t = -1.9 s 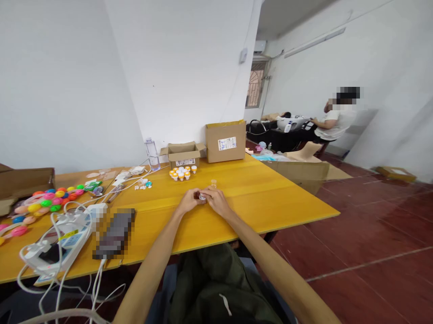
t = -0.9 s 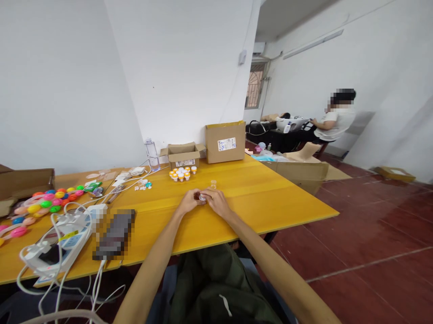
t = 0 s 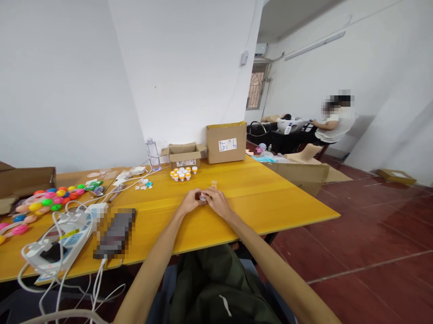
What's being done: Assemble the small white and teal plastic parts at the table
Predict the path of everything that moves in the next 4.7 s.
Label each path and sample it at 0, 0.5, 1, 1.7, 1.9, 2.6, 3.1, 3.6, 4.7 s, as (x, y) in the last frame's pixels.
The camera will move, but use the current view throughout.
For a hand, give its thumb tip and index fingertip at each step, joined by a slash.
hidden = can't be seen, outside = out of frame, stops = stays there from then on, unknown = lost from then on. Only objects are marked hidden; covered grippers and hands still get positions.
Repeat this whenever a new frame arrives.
clear plastic cap: (214, 184) (213, 187) (212, 189) (207, 193) (207, 193) (208, 193) (207, 194) (208, 193) hidden
left hand: (206, 203)/(205, 198) (204, 201)/(203, 195) (200, 199)/(202, 192) (206, 201)/(204, 193) (207, 200)/(205, 192) (205, 191)/(206, 191) stops
right hand: (202, 195)/(197, 195) (211, 186)/(205, 180) (211, 189)/(207, 188) (206, 195)/(202, 193) (206, 195)/(203, 193) (207, 196)/(205, 194) (205, 196)/(204, 195) (205, 196)/(204, 194) (207, 194)/(205, 198)

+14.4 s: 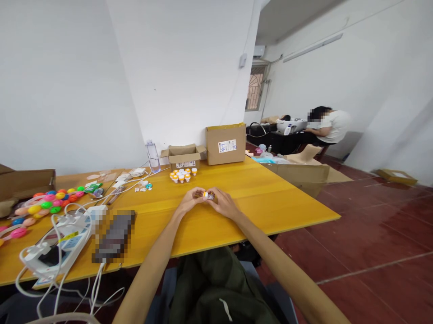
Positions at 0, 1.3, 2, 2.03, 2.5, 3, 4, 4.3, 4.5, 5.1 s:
white and orange plastic toy: (206, 194) (205, 197) (205, 197) (205, 197) (207, 196) (203, 185) (194, 175) stops
left hand: (208, 198)/(206, 194) (207, 201)/(204, 192) (206, 203)/(204, 193) (206, 203)/(204, 193) (208, 204)/(204, 189) (197, 193)/(194, 188) (193, 209)/(195, 204) (199, 224)/(201, 220) (199, 227)/(202, 220) (202, 237)/(202, 217)
right hand: (207, 200)/(205, 196) (206, 201)/(204, 197) (204, 204)/(203, 194) (204, 204)/(203, 194) (206, 201)/(202, 194) (202, 190)/(199, 184) (182, 189)/(175, 183) (155, 201)/(151, 185) (139, 198)/(141, 183) (133, 198)/(138, 191)

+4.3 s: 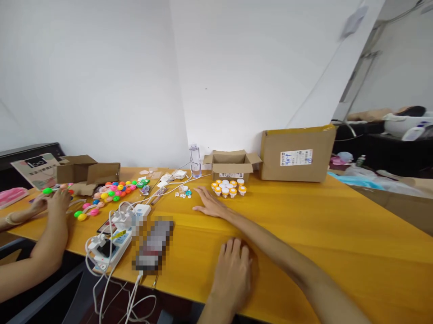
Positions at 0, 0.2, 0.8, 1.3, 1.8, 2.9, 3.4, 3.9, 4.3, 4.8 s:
teal plastic disc: (188, 193) (188, 193) (188, 193) (188, 193) (188, 193) (188, 193) (188, 193) (188, 193) (188, 193) (256, 236)
left hand: (245, 259)/(248, 256) (246, 265)/(251, 257) (247, 277)/(250, 250) (244, 265)/(252, 255) (227, 227)/(229, 214) (245, 239)/(251, 222) (236, 231)/(245, 217) (227, 220)/(238, 221) (246, 236)/(251, 236) (249, 242)/(254, 243)
right hand: (193, 210)/(191, 191) (178, 201)/(182, 185) (173, 199)/(178, 193) (181, 204)/(183, 203) unknown

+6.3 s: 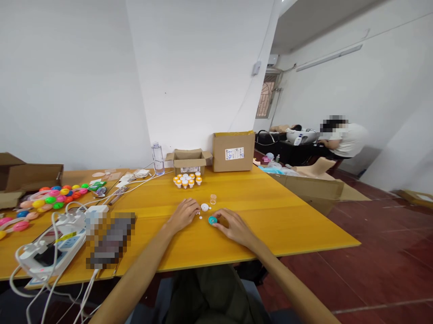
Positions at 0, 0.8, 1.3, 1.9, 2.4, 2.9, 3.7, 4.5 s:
left hand: (199, 209)/(200, 214) (203, 212)/(205, 215) (214, 226)/(211, 220) (216, 228)/(212, 220) (214, 229)/(212, 221) (208, 227)/(210, 221) (212, 227)/(212, 221) (212, 227)/(213, 223)

